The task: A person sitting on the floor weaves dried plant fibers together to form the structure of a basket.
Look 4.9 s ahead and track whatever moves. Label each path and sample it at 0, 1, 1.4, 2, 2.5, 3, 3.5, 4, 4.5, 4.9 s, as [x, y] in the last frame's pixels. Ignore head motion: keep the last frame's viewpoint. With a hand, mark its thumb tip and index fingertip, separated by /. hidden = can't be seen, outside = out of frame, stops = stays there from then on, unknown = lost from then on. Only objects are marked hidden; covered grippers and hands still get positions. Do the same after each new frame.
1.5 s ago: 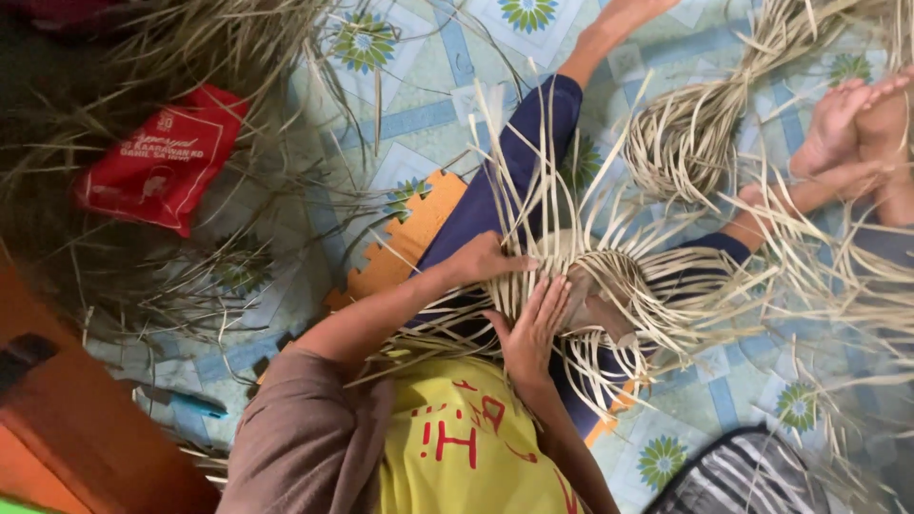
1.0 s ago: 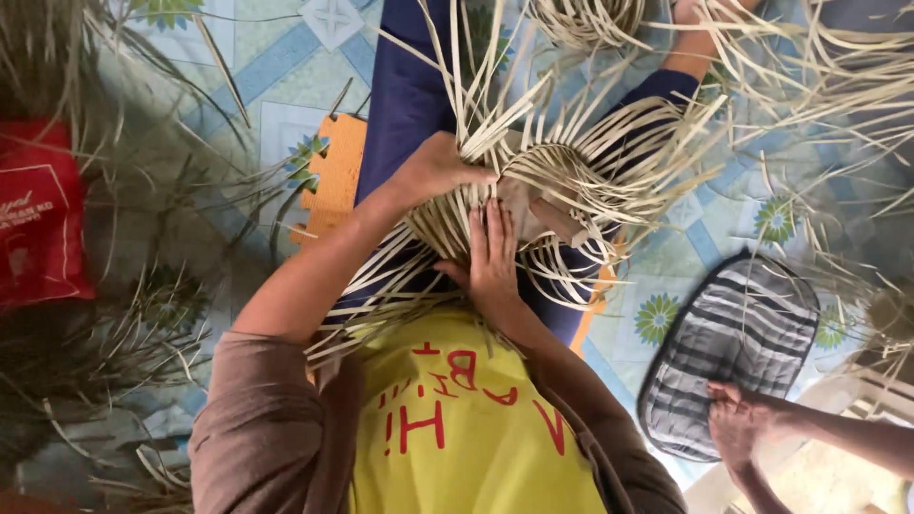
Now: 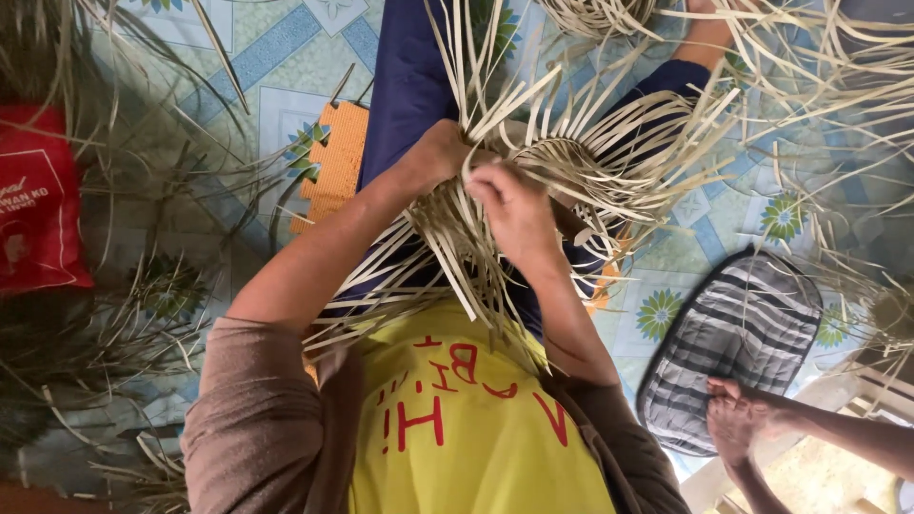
left hand: [501, 167]/[482, 167] [496, 165]/[475, 154] [498, 158]/[479, 155] [505, 168]/[485, 143] [502, 168]/[473, 166] [494, 166]/[483, 159] [516, 166]/[489, 153] [504, 145]/[490, 138] [368, 155]/[365, 138] [412, 199]/[409, 187]
right hand: [464, 187]/[468, 180] [465, 185]/[459, 182] [467, 184]/[473, 181] [370, 217]/[367, 220] [477, 200]/[466, 199] [553, 97]/[551, 122] [413, 206]/[416, 215] [385, 232]/[392, 238] [371, 230]/[369, 228] [380, 232]/[389, 237]

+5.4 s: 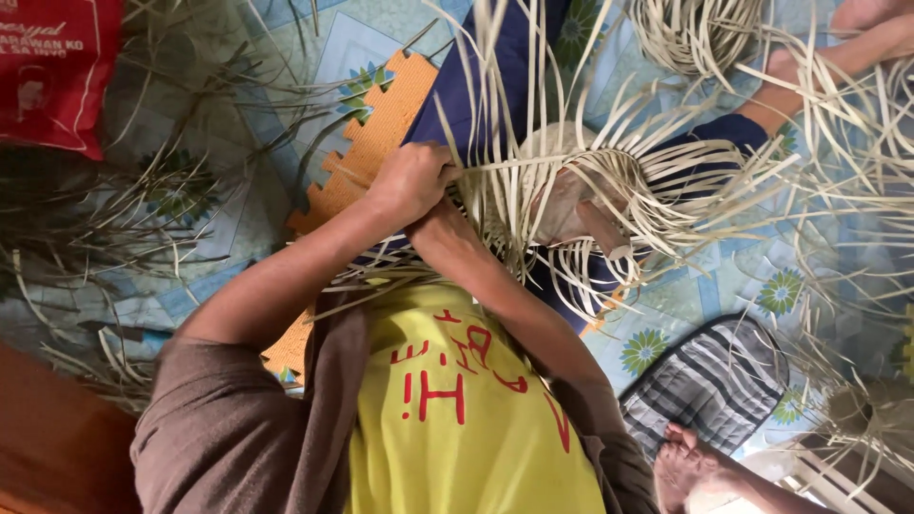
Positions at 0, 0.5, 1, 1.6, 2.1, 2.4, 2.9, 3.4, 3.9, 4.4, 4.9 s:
left hand: [455, 172]/[446, 173] [465, 169]/[454, 166] [462, 167]/[476, 151] [476, 166]/[466, 169] [476, 169]/[473, 174] [471, 171]/[474, 174] [476, 171]/[479, 172] [484, 168]/[480, 178] [484, 172]/[474, 189] [477, 169]/[473, 181] [481, 170]/[479, 175]
right hand: [404, 214]/[414, 222] [481, 170]/[491, 163] [478, 164]/[492, 162] [503, 155]/[506, 149] [475, 166]/[474, 162] [478, 167]/[475, 164] [486, 159]/[474, 160] [489, 189]/[483, 182] [481, 151]/[486, 147] [488, 161]/[503, 162] [496, 180]/[493, 180]

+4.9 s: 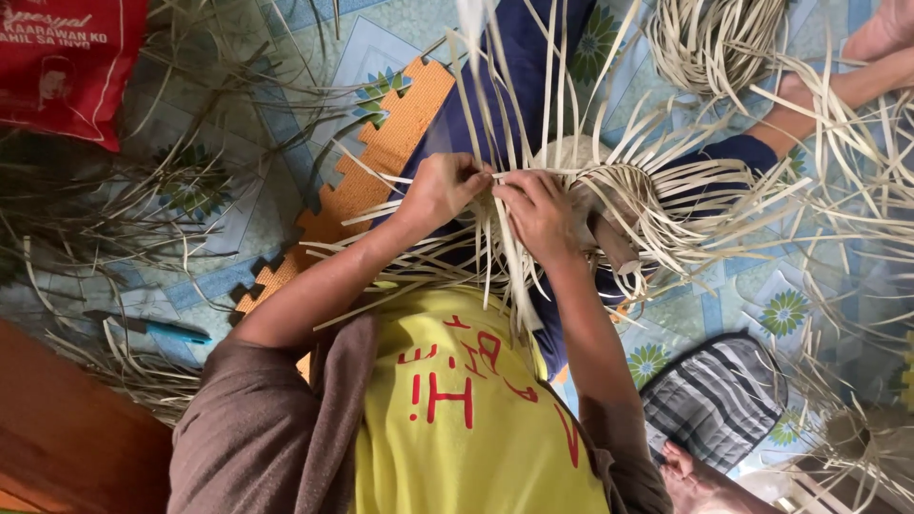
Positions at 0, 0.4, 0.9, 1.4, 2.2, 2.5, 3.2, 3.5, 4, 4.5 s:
left hand: [485, 177]/[483, 182] [491, 181]/[486, 184] [489, 174]/[484, 184] [498, 177]/[493, 184] [497, 186]/[495, 176] [493, 171]/[490, 175] [496, 167]/[489, 176] [501, 167]/[493, 170] [512, 175]/[493, 189] [515, 176]/[492, 190]
right hand: [499, 188]/[496, 187] [511, 169]/[496, 160] [498, 195]/[498, 197] [504, 148]/[502, 152] [501, 148]/[508, 147] [501, 144]/[506, 145] [517, 190]/[516, 181] [508, 186]/[505, 168] [518, 195]/[507, 192] [514, 141]/[524, 144]

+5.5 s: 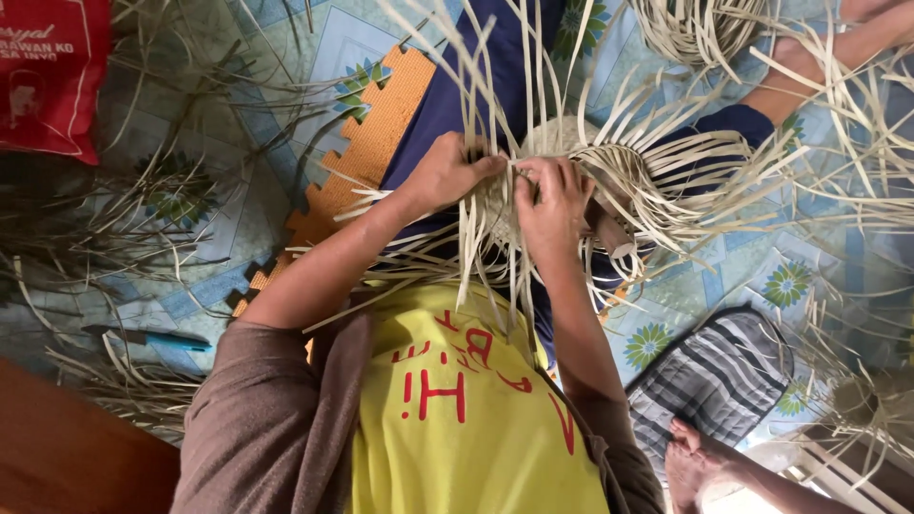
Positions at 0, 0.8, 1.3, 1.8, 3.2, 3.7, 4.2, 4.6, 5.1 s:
left hand: [504, 159]/[479, 183] [506, 166]/[485, 179] [507, 155]/[502, 162] [504, 162]/[499, 159] [510, 162]/[501, 168] [510, 163]/[503, 168] [526, 159]/[482, 173] [524, 156]/[489, 176] [518, 155]/[504, 168]
right hand: [518, 176]/[519, 165] [507, 121]/[512, 125] [507, 136]/[519, 133] [508, 150]/[518, 148] [517, 174]/[511, 169] [512, 126]/[533, 132] [520, 176]/[514, 175] [522, 152]/[518, 150] [513, 146]/[537, 150]

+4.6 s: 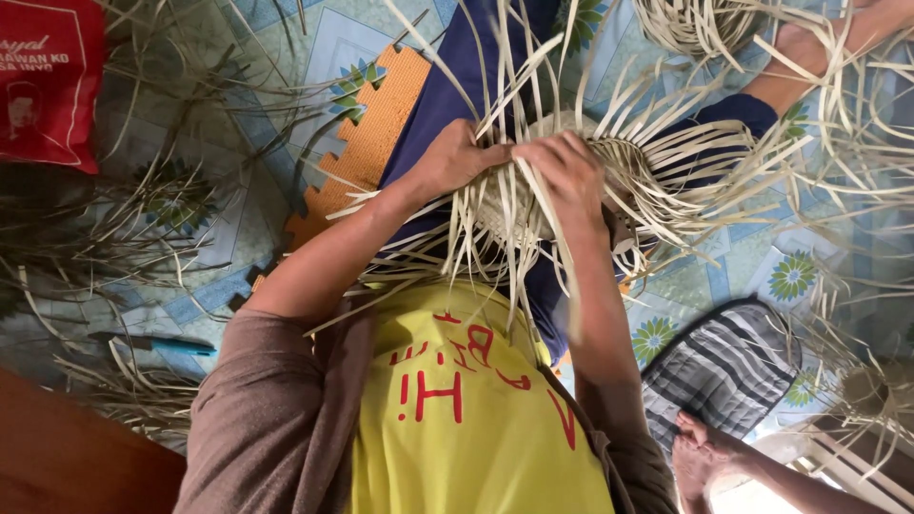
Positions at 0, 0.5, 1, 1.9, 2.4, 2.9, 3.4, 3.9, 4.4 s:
left hand: [520, 154]/[486, 175] [514, 153]/[500, 167] [516, 165]/[489, 181] [530, 157]/[475, 171] [535, 155]/[484, 169] [537, 159]/[483, 169] [529, 155]/[492, 164] [541, 155]/[490, 164] [532, 160]/[498, 164]
right hand: [519, 150]/[515, 148] [509, 145]/[533, 147] [534, 174]/[519, 174] [525, 197]/[518, 192] [524, 179]/[523, 171] [526, 182]/[535, 160] [531, 105]/[541, 114] [531, 188]/[527, 172] [531, 180]/[541, 161]

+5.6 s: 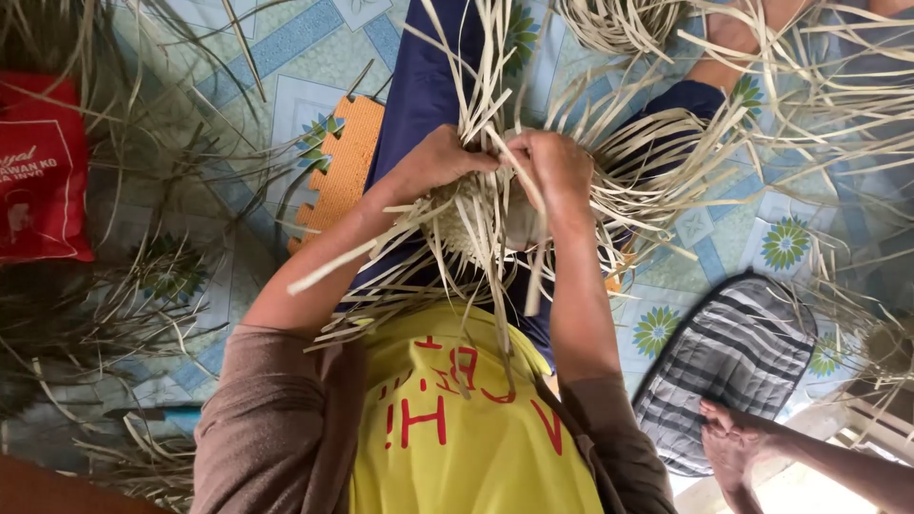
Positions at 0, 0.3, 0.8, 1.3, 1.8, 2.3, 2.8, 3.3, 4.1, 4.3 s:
left hand: [513, 166]/[467, 178] [513, 165]/[465, 179] [504, 163]/[470, 176] [511, 169]/[484, 175] [501, 169]/[500, 170] [519, 166]/[488, 173] [523, 170]/[483, 179] [530, 173]/[482, 177] [529, 169]/[493, 175] [527, 164]/[488, 170]
right hand: [513, 153]/[507, 160] [515, 148]/[519, 147] [495, 185]/[498, 180] [511, 204]/[517, 181] [536, 107]/[532, 107] [517, 146]/[521, 144] [540, 208]/[527, 201] [535, 184]/[535, 189] [807, 41]/[807, 39] unknown

